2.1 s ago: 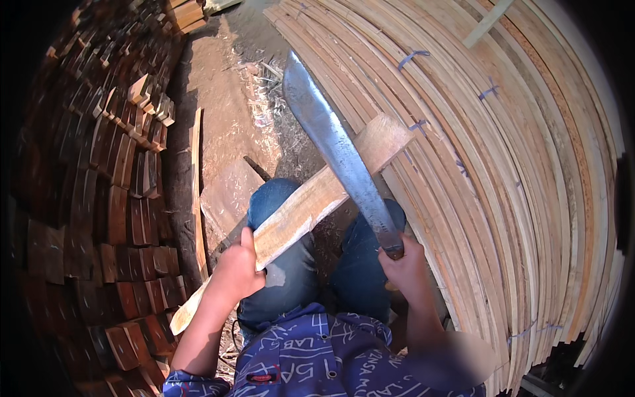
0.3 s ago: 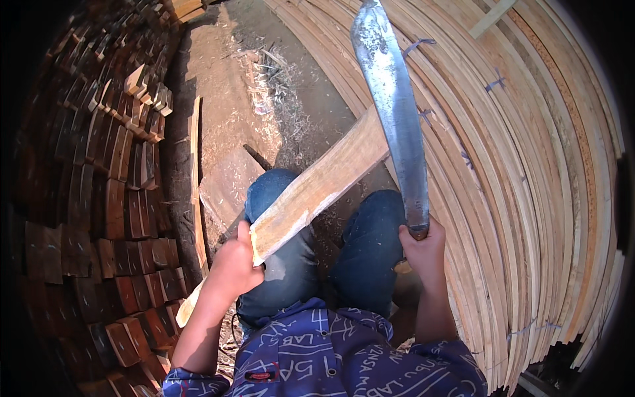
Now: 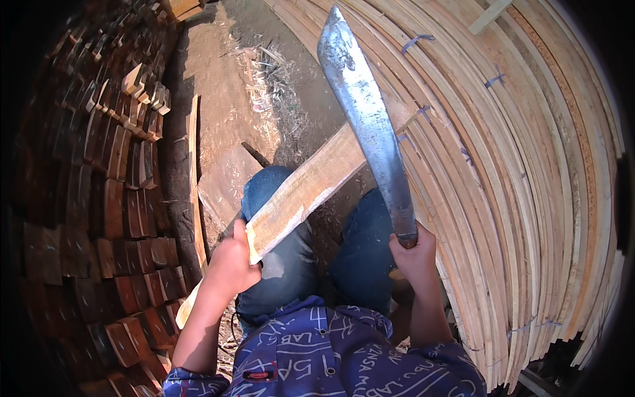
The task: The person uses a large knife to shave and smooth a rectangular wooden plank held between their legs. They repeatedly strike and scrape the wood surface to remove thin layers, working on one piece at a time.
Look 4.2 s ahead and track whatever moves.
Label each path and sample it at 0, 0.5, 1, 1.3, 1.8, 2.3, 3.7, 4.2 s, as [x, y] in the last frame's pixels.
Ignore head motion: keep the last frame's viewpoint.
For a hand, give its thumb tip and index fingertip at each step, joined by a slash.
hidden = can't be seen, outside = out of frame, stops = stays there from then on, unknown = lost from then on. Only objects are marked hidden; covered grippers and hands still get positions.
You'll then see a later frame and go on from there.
large steel machete: [375, 134] [359, 135] [405, 113] [407, 104] [363, 133] [385, 123] [399, 104] [376, 121]
right hand: [392, 236]/[395, 226] [394, 234]/[397, 222] [401, 225]/[404, 214] [400, 221]/[403, 212] [396, 232]/[398, 223] [391, 230]/[393, 219] [400, 213]/[403, 202] [401, 221]/[403, 212]

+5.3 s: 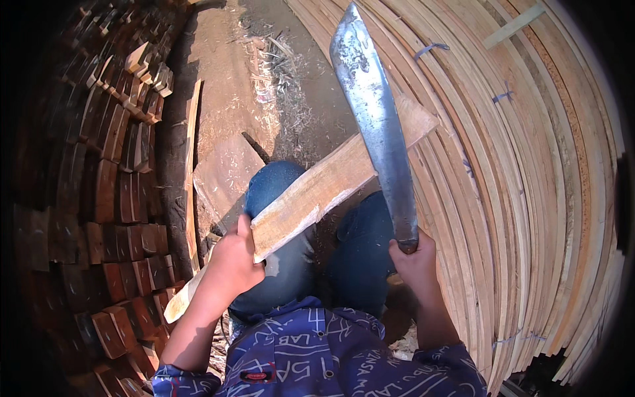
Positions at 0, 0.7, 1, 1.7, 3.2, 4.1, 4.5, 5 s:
large steel machete: [382, 134] [385, 143] [343, 159] [420, 100] [318, 147] [312, 138] [331, 134] [513, 118]
pale wooden plank: [298, 206] [297, 207] [298, 207] [301, 202] [294, 200] [284, 197] [288, 200] [281, 190]
right hand: [397, 242]/[399, 233] [405, 241]/[407, 233] [397, 243]/[399, 235] [414, 210]/[419, 202] [400, 179]/[409, 174] [398, 173]/[406, 167] [417, 165]/[421, 158] [499, 175]/[498, 181]

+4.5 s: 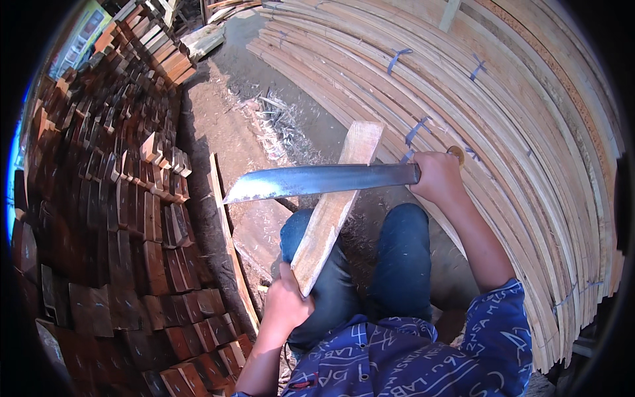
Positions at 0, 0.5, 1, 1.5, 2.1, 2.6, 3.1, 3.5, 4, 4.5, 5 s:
large steel machete: [335, 178] [487, 93] [312, 187] [339, 181] [308, 216] [312, 211] [312, 216] [309, 204] [390, 123] [381, 176] [380, 134]
pale wooden plank: [316, 243] [309, 237] [312, 239] [320, 242] [318, 243] [313, 240] [310, 241] [313, 238] [312, 232] [302, 242] [305, 262]
left hand: [301, 294]/[290, 277] [297, 290]/[283, 271] [299, 292]/[286, 272] [303, 291]/[290, 274] [302, 289]/[287, 269] [301, 288]/[288, 271] [298, 288]/[285, 271] [298, 286]/[285, 267] [296, 287]/[281, 264] [294, 294]/[283, 278] [304, 314]/[292, 300]
right hand: [415, 177]/[417, 170] [496, 152]/[498, 158] [394, 193]/[400, 185] [416, 180]/[420, 171] [393, 202]/[398, 195] [393, 203]/[398, 195] [395, 200]/[401, 193] [396, 203]/[398, 196] [430, 178]/[437, 182] [401, 221]/[408, 222] [400, 223]/[406, 227]

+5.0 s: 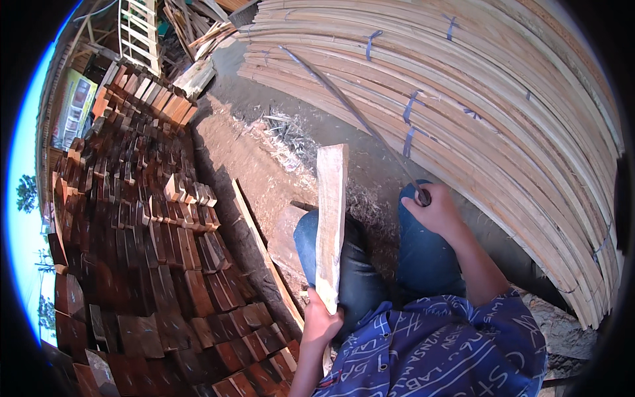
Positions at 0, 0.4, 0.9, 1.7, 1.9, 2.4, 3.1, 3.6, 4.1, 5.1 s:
large steel machete: [365, 121] [318, 220] [454, 57] [385, 72] [484, 68] [319, 206] [442, 124] [329, 192] [485, 60] [433, 173]
pale wooden plank: [328, 258] [330, 261] [328, 261] [328, 259] [325, 260] [338, 261] [346, 256] [343, 256] [339, 252] [344, 245]
left hand: [335, 308]/[322, 296] [334, 310]/[320, 299] [332, 309]/[318, 294] [333, 306]/[318, 294] [330, 306]/[316, 293] [335, 305]/[322, 293] [338, 305]/[322, 289] [337, 303]/[325, 288] [338, 301]/[320, 284] [335, 290]/[317, 275]
right hand: [407, 201]/[415, 204] [388, 193]/[392, 185] [488, 120]/[494, 124] [448, 118]/[455, 116] [493, 127]/[500, 136] [391, 181]/[397, 171] [451, 198]/[459, 205] [408, 173]/[410, 164] [507, 124]/[513, 131] [440, 213]/[448, 222]

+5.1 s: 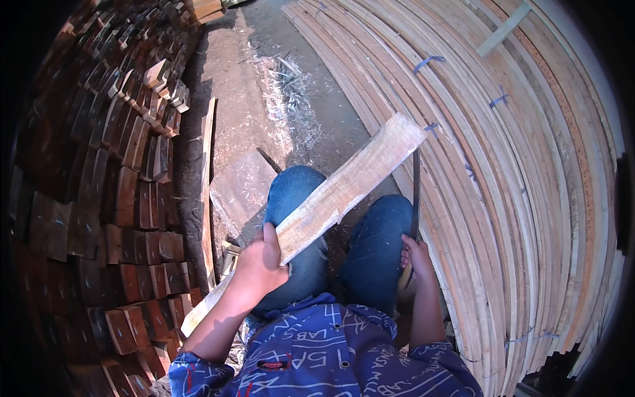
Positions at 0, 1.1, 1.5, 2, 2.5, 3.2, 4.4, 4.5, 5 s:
large steel machete: [416, 198] [322, 192] [331, 192] [312, 187] [336, 198] [391, 123] [399, 129] [404, 132] [417, 130]
pale wooden plank: [311, 218] [312, 231] [315, 229] [310, 224] [317, 229] [308, 220] [306, 220] stops
right hand: [404, 235]/[406, 247] [375, 233]/[404, 230] [383, 234]/[414, 231] [363, 236]/[389, 234] [388, 247]/[416, 243] [394, 218]/[396, 222] [405, 213]/[411, 210] [410, 219]/[415, 216] [404, 227]/[408, 216]

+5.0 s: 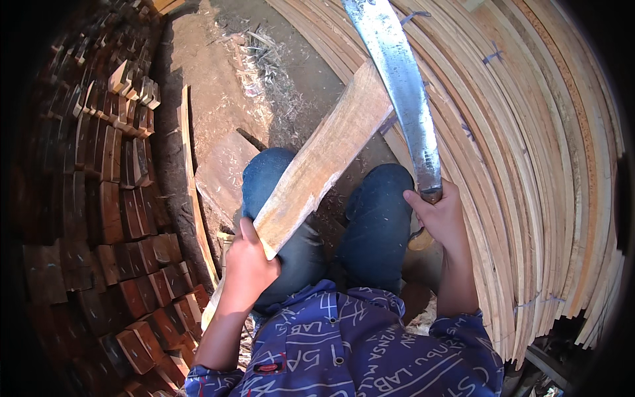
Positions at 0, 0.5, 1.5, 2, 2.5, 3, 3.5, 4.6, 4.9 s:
large steel machete: [407, 91] [342, 123] [355, 96] [418, 85] [352, 117] [330, 117] [360, 98] [357, 105] [398, 84]
right hand: [402, 202]/[406, 189] [396, 210]/[402, 195] [403, 179]/[404, 167] [412, 189]/[411, 176] [410, 207]/[409, 193] [398, 203]/[400, 182] [405, 190]/[407, 170] [409, 200]/[410, 185] [404, 196]/[407, 181]

